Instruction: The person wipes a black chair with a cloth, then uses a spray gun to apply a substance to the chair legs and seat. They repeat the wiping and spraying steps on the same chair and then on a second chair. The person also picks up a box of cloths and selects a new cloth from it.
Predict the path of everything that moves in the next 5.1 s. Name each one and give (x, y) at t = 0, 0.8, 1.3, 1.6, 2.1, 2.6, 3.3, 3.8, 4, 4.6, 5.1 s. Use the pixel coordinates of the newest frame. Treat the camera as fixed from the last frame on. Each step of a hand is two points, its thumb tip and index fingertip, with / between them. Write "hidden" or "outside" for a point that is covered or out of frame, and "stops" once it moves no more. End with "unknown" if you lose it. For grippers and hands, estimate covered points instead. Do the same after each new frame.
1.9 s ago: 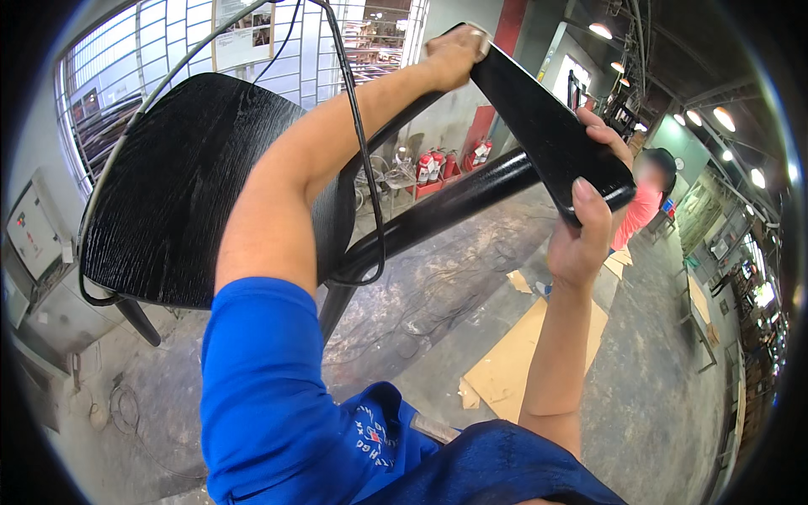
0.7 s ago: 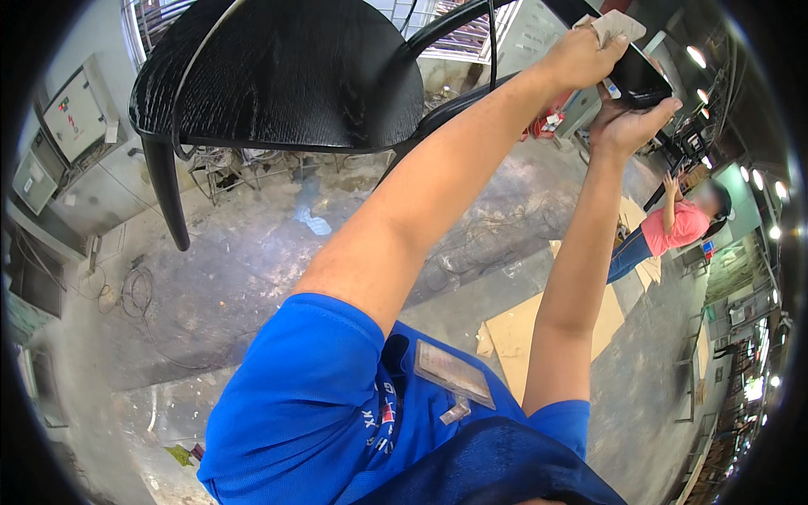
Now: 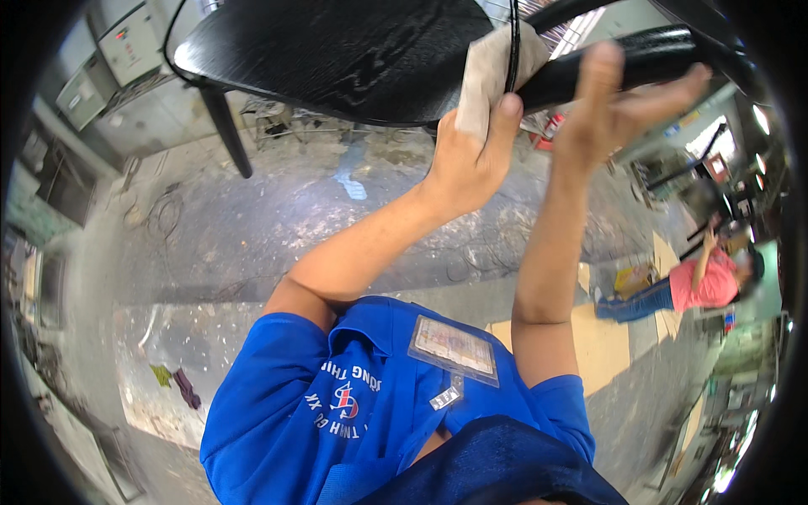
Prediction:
black wooden chair: (347, 57) (351, 94) (361, 118) (410, 122) (442, 110) (350, 103) (326, 56) (254, 63) (249, 74) (280, 75) (355, 64)
beige sanding cloth: (496, 69) (262, 146) (337, 180) (292, 182) (319, 169) (269, 162) (224, 129) (207, 172) (205, 184) (236, 194) (219, 99)
left hand: (510, 107)/(497, 64) (332, 149)/(313, 135) (390, 196)/(382, 189) (363, 211)/(383, 200) (370, 203)/(384, 194) (324, 163)/(324, 142) (261, 144)/(239, 130) (216, 180)/(197, 160) (219, 188)/(199, 167) (254, 198)/(228, 169) (241, 117)/(219, 101)
right hand: (596, 52)/(686, 70) (501, 120)/(520, 104) (524, 136)/(524, 128) (521, 142)/(529, 118) (506, 129)/(531, 86) (496, 97)/(495, 95) (485, 73)/(486, 59) (341, 77)/(295, 82) (351, 61)/(309, 62) (369, 110)/(347, 90) (294, 243)/(302, 218)

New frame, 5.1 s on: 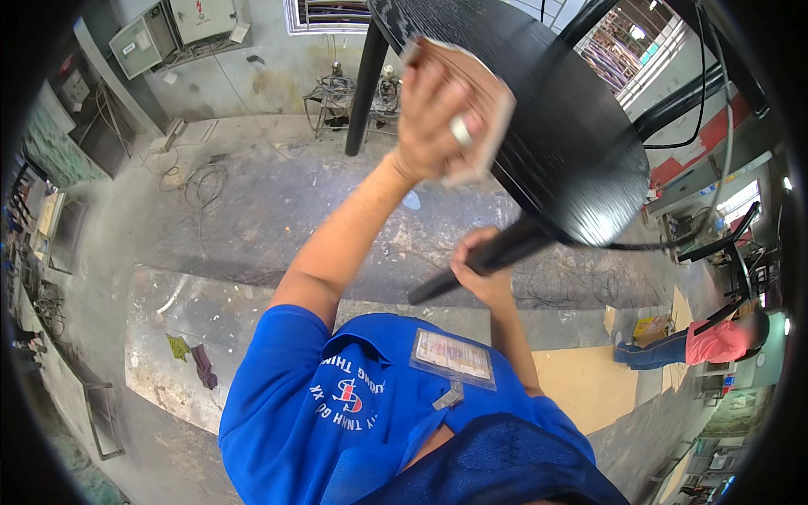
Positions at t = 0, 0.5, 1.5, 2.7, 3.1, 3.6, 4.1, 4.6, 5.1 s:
black wooden chair: (555, 120) (516, 108) (393, 66) (381, 65) (350, 52) (338, 71) (332, 77) (307, 82) (291, 92)
beige sanding cloth: (467, 107) (349, 11) (380, 5) (372, 40) (436, 72) (428, 49) outside outside outside
left hand: (477, 136)/(487, 117) (383, 27)/outside (388, 31)/(395, 22) (357, 72)/(367, 50) (413, 85)/(433, 72) (396, 55)/(419, 45) (405, 4)/outside outside outside
right hand: (452, 264)/(470, 243) (500, 251)/(514, 243) (404, 193)/(410, 187) (385, 186)/(392, 179) (373, 183)/(380, 176) (359, 205)/(365, 184) (348, 217)/(356, 185) (337, 226)/(347, 198) (322, 227)/(328, 195)

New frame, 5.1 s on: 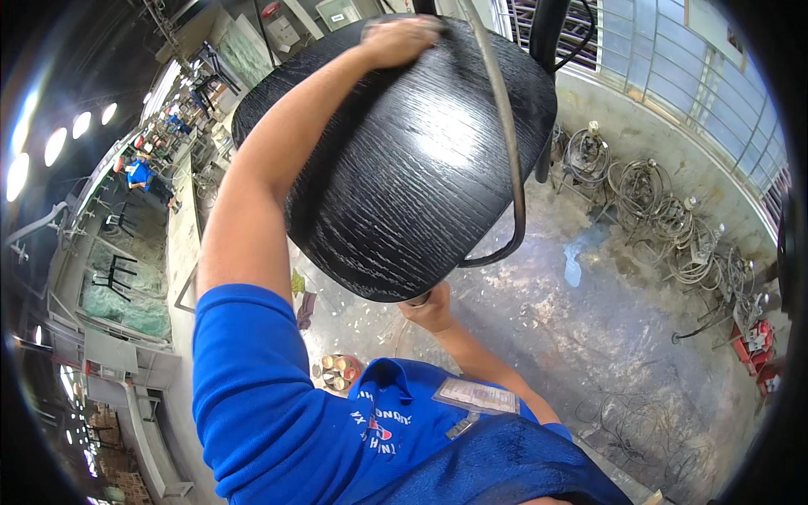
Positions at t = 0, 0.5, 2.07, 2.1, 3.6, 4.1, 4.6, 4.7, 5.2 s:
black wooden chair: (410, 151) (416, 149) (442, 97) (442, 98) (441, 84) (384, 94) (354, 99) (358, 103) (369, 100)
beige sanding cloth: (407, 25) (339, 40) (365, 294) (367, 295) (396, 212) (370, 204) (354, 217) (353, 223) (382, 228)
black and orange air spray gun: hidden hidden hidden hidden (338, 349) (182, 239) (215, 78) (266, 32) (213, 49)
left hand: (445, 46)/(446, 40) (376, 46)/(378, 35) (343, 299)/(361, 289) (347, 302)/(365, 291) (331, 366)/(348, 350) (204, 244)/(195, 236) (241, 80)/(221, 95) (277, 24)/(251, 44) (225, 5)/(223, 31)
right hand: (392, 294)/(406, 271) (403, 296)/(415, 271) (397, 327)/(396, 308) (393, 330)/(393, 310) (411, 225)/(412, 223) (382, 218)/(391, 210) (370, 232)/(381, 222) (371, 237)/(381, 229) (400, 243)/(409, 232)

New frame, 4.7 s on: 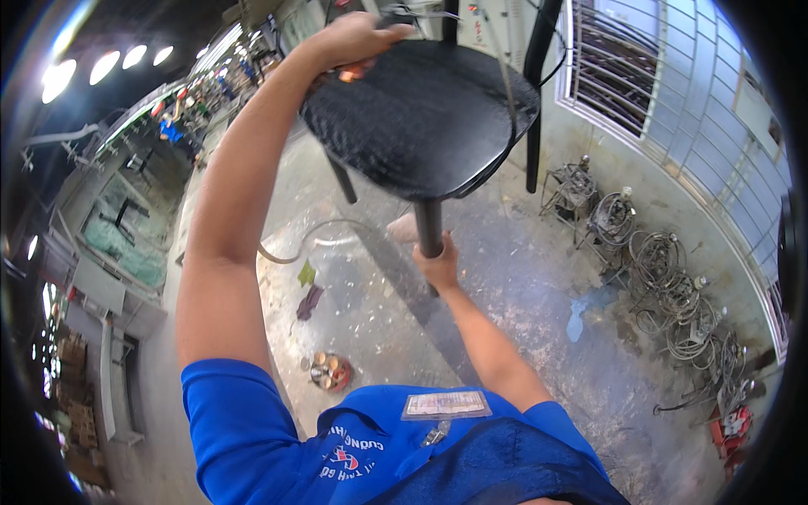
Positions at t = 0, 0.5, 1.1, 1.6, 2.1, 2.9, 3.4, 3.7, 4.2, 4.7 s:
black wooden chair: (423, 116) (435, 117) (429, 107) (401, 113) (527, 118) (541, 251) (355, 117) (383, 78) stops
beige sanding cloth: (403, 229) (433, 240) (430, 221) (387, 224) (459, 284) hidden hidden hidden hidden hidden
black and orange air spray gun: (389, 20) (323, 16) (223, 150) (272, 238) (382, 327) (352, 277) (370, 359) (387, 363) (384, 351) (403, 335)
left hand: (406, 17)/(367, 26) outside/(336, 4) (242, 151)/(229, 174) (272, 240)/(261, 250) (381, 328)/(375, 324) (356, 294)/(366, 292) (370, 366)/(372, 359) (386, 369)/(388, 369) (386, 359)/(381, 359) (407, 351)/(406, 350)
right hand: (417, 247)/(429, 241) (447, 259)/(457, 250) (442, 241)/(447, 233) (395, 241)/(403, 234) (462, 298)/(473, 295) (484, 327)/(489, 329) (523, 279)/(525, 283) (428, 307)/(427, 305) (500, 478)/(503, 481) (483, 425)/(506, 418)

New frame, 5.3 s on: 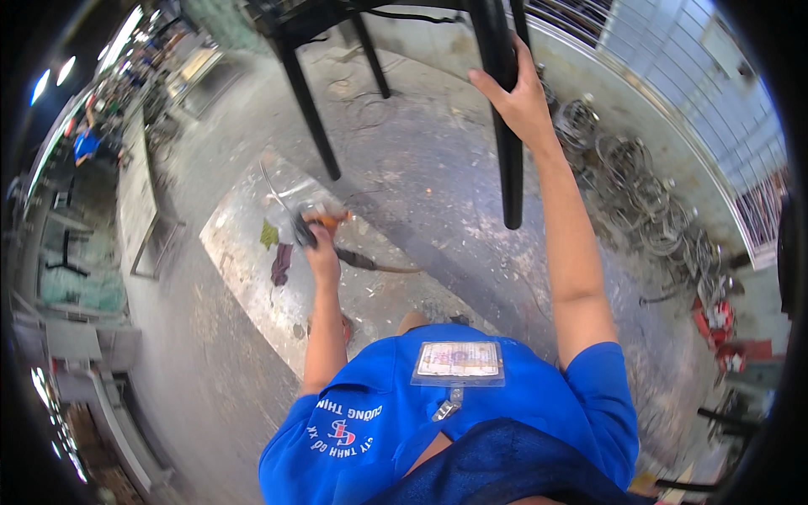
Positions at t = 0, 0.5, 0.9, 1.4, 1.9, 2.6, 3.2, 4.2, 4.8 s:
black wooden chair: (385, 13) outside outside outside outside outside stops
black and orange air spray gun: (306, 229) (375, 175) (177, 130) (267, 182) (322, 216) (403, 284) (421, 335) (449, 389) hidden
left hand: (314, 225)/(326, 212) (374, 174)/(369, 185) (184, 118)/(214, 117) (279, 194)/(282, 195) (328, 224)/(332, 225) (404, 298)/(404, 282) (436, 342)/(429, 338) (460, 392)/(452, 388) (478, 414)/(474, 406)
right hand: (479, 77)/(508, 46) (470, 67)/(489, 54) (539, 52)/(556, 48) (363, 97)/(382, 78) (420, 180)/(432, 166) (435, 369)/(442, 374) (470, 485)/(471, 483) (527, 490)/(528, 486) (534, 495)/(537, 491)

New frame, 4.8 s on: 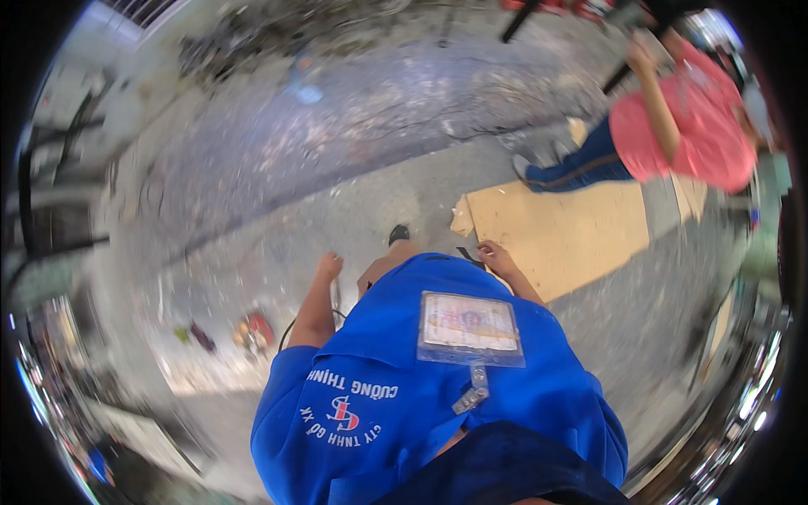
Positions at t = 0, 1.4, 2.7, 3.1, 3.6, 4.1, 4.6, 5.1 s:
yellow cardboard box: hidden (649, 144) (649, 144) (649, 144) (656, 144) (664, 180) (664, 179) (657, 182)
pile of crumpled cloth scraps: hidden (664, 143) (664, 143) (664, 143) (664, 143) (652, 178) (656, 179) (648, 183)
left hand: (342, 258)/(337, 256) (614, 226)/(611, 221) (651, 190)/(645, 188) (659, 160)/(660, 153) (657, 160)/(658, 157) (660, 192)/(660, 191) (653, 173)/(652, 168) (643, 176)/(645, 176)
right hand: (479, 256)/(480, 249) (734, 266)/(730, 262) (699, 200)/(698, 199) (676, 182)/(675, 181) (673, 175)/(673, 174) (657, 185)/(658, 173) (669, 181)/(670, 175) (663, 188)/(660, 183)

